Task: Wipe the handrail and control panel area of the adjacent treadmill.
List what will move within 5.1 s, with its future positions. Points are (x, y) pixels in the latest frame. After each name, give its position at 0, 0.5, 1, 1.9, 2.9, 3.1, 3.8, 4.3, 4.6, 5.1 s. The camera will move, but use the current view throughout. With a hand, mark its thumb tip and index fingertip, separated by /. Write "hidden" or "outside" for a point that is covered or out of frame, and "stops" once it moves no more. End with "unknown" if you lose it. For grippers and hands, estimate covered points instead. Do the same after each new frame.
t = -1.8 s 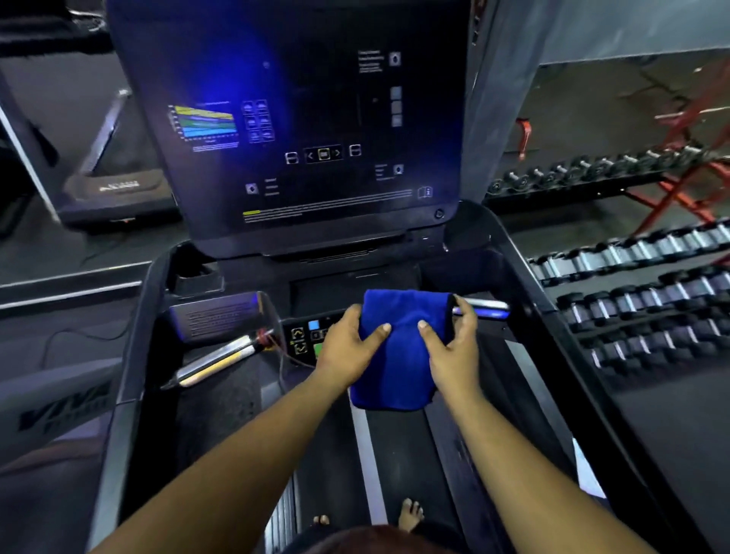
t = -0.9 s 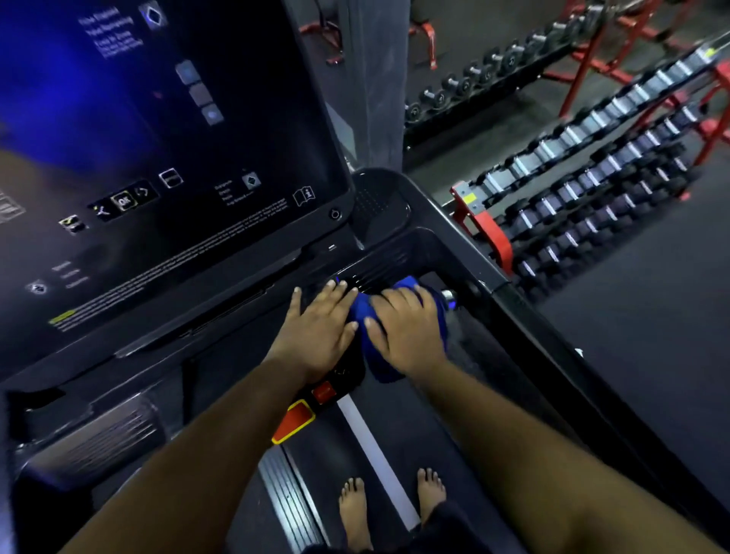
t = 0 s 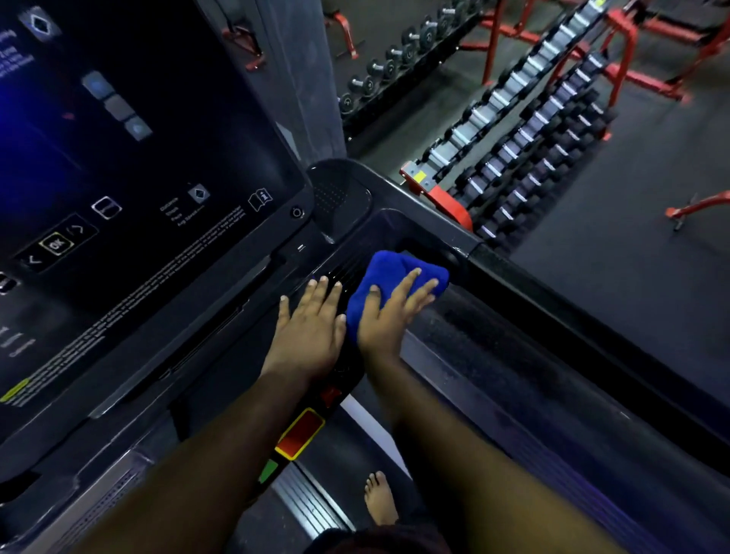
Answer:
blue and black towel: (391, 292) (391, 305) (391, 305) (390, 301) outside outside outside (686, 414) (568, 333) (506, 288)
left hand: (340, 314)/(334, 280) (340, 314)/(335, 280) (339, 313)/(333, 279) (357, 319)/(339, 295) outside outside (608, 384)/(604, 336) (567, 370)/(571, 318) (514, 335)/(507, 283) (449, 289)/(443, 238)
right hand: (377, 285)/(415, 272) (373, 290)/(379, 286) (355, 296)/(372, 300) (374, 329)/(368, 285) outside outside (689, 429)/(691, 373) (661, 408)/(663, 355) (552, 335)/(553, 288) (485, 282)/(487, 239)

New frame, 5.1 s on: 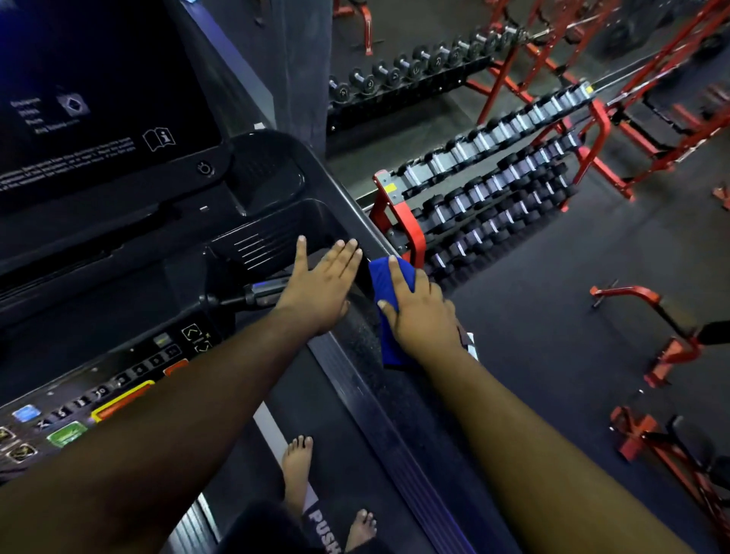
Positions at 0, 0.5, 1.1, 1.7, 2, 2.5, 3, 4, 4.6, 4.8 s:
blue and black towel: (401, 311) (368, 262) (363, 257) (409, 323) (411, 323) (409, 330) (423, 344) (535, 508) (554, 523) (572, 552)
left hand: (349, 297)/(357, 245) (348, 283)/(326, 216) (342, 281)/(321, 214) (336, 289)/(342, 227) (332, 292)/(359, 246) (350, 308)/(366, 256) (363, 326)/(372, 269) (429, 435)/(438, 373) (504, 515)/(502, 455) (511, 512)/(501, 450)
right hand: (384, 300)/(397, 259) (351, 247)/(361, 210) (352, 267)/(353, 224) (405, 358)/(391, 337) (386, 339)/(369, 312) (401, 349)/(380, 305) (406, 344)/(394, 302) (528, 533)/(493, 477) (529, 507)/(537, 453) (555, 550)/(563, 494)

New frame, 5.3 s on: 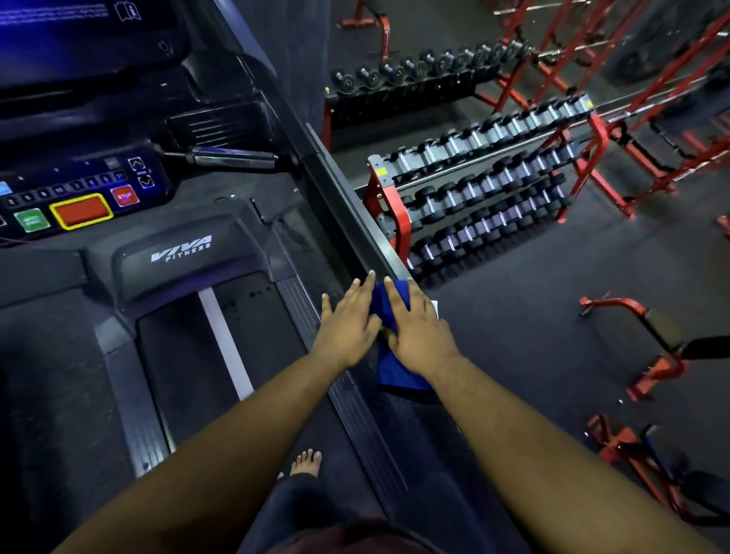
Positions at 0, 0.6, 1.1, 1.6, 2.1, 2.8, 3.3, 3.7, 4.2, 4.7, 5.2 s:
blue and black towel: (404, 338) (405, 339) (485, 382) (442, 373) (451, 368) (443, 348) (405, 304) (448, 350) (428, 319) (396, 264) (347, 202)
left hand: (374, 316)/(369, 272) (405, 339)/(362, 301) (472, 372)/(428, 349) (428, 344)/(395, 328) (450, 337)/(404, 315) (445, 329)/(398, 319) (445, 325)/(409, 310) (456, 329)/(415, 315) (461, 320)/(396, 307) (441, 262)/(369, 252) (433, 261)/(371, 248)
right hand: (384, 327)/(392, 279) (393, 338)/(386, 296) (486, 374)/(468, 362) (448, 357)/(436, 323) (442, 355)/(432, 316) (434, 332)/(415, 298) (400, 292)/(377, 259) (445, 352)/(426, 315) (426, 310)/(406, 276) (388, 264)/(372, 233) (353, 199)/(336, 179)

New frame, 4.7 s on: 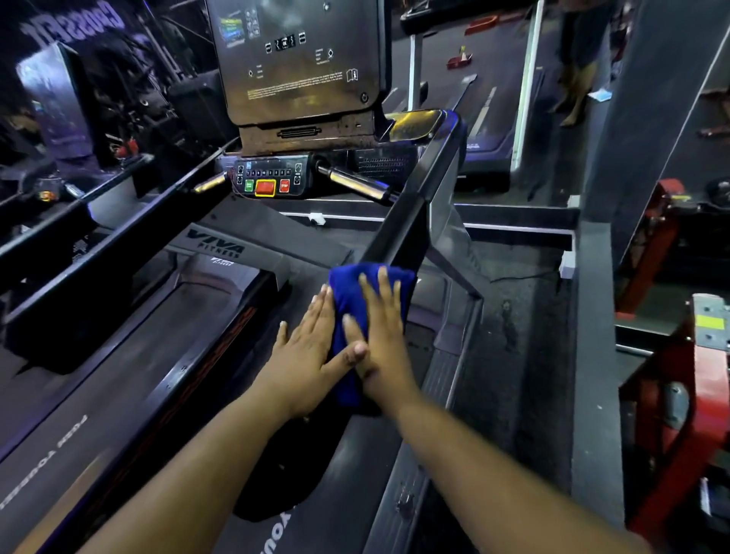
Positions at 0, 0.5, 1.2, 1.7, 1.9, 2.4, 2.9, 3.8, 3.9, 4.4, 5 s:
blue and black towel: (368, 331) (402, 247) (373, 299) (378, 283) (363, 324) (291, 455) (351, 363) (414, 201) (414, 214) (423, 183) (395, 152)
left hand: (363, 346)/(331, 287) (371, 345)/(341, 287) (366, 346)/(332, 285) (357, 335)/(318, 277) (318, 350)/(293, 294) (234, 465)/(220, 368) (319, 409)/(301, 332) (423, 222)/(383, 200) (422, 221)/(382, 199) (403, 196)/(377, 173) (381, 159)/(350, 145)
right hand: (342, 316)/(360, 275) (392, 240)/(418, 224) (356, 285)/(365, 250) (351, 286)/(355, 260) (337, 307)/(341, 269) (250, 449)/(262, 402) (335, 342)/(347, 301) (398, 193)/(398, 176) (398, 202)/(396, 186) (409, 161)/(407, 146) (381, 164)/(365, 132)

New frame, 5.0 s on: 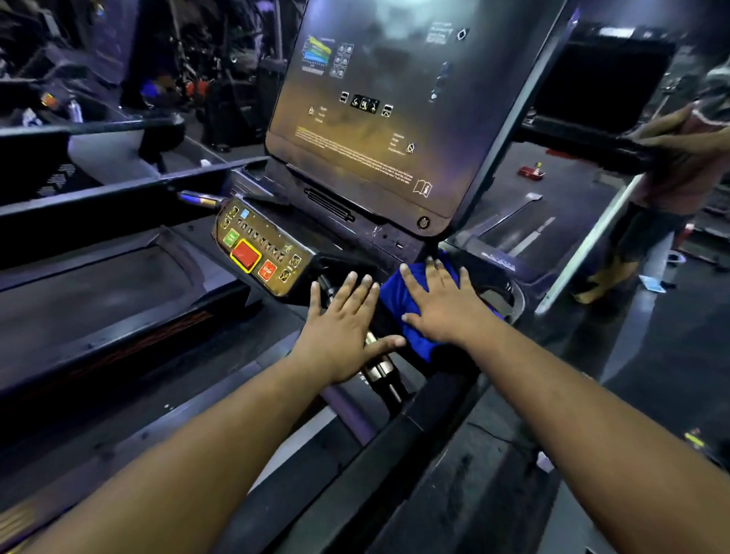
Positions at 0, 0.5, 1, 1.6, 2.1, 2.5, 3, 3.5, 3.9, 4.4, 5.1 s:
blue and black towel: (428, 308) (425, 312) (402, 278) (414, 308) (389, 257) (392, 269) (410, 318) (437, 315) (460, 372) (419, 392) (434, 430)
left hand: (402, 337)/(374, 278) (399, 340)/(371, 276) (397, 338)/(372, 276) (397, 340)/(370, 277) (373, 318)/(337, 256) (370, 315)/(334, 256) (374, 320)/(345, 269) (373, 326)/(346, 275) (377, 358)/(357, 302) (350, 431)/(343, 367) (327, 502)/(320, 420)
right hand: (403, 313)/(404, 262) (392, 327)/(376, 286) (369, 270)/(365, 233) (376, 314)/(366, 272) (369, 239)/(353, 214) (381, 275)/(369, 245) (392, 354)/(386, 341) (433, 331)/(416, 313) (438, 362)/(430, 331) (390, 357)/(396, 338) (393, 422)/(411, 376)

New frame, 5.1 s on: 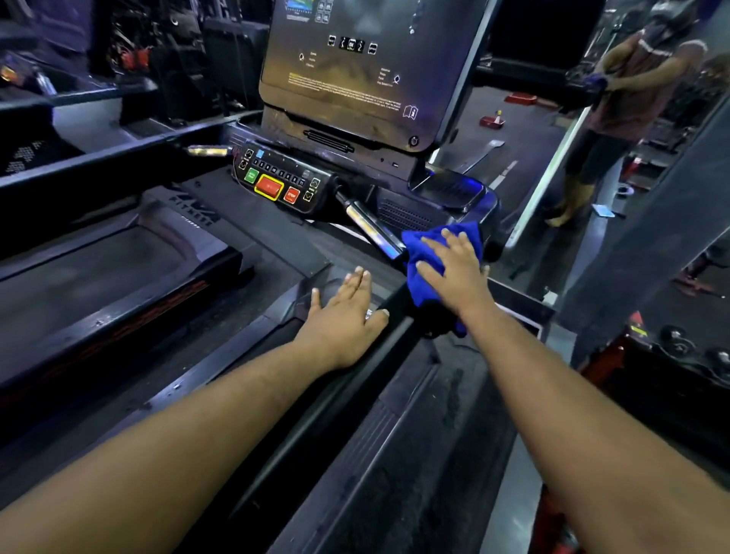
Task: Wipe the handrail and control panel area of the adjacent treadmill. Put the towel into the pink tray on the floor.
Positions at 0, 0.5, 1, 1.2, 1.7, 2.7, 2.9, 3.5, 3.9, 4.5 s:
blue and black towel: (443, 274) (376, 331) (289, 420) (224, 507) (391, 360) outside outside hidden hidden hidden
left hand: (382, 312)/(365, 273) (247, 469)/(247, 388) outside/(133, 457) outside/(121, 454) outside/(183, 472) outside outside unknown
right hand: (415, 268)/(420, 247) (331, 327)/(349, 313) (224, 428)/(263, 413) (157, 534)/(190, 482) (372, 351)/(407, 343) outside outside unknown

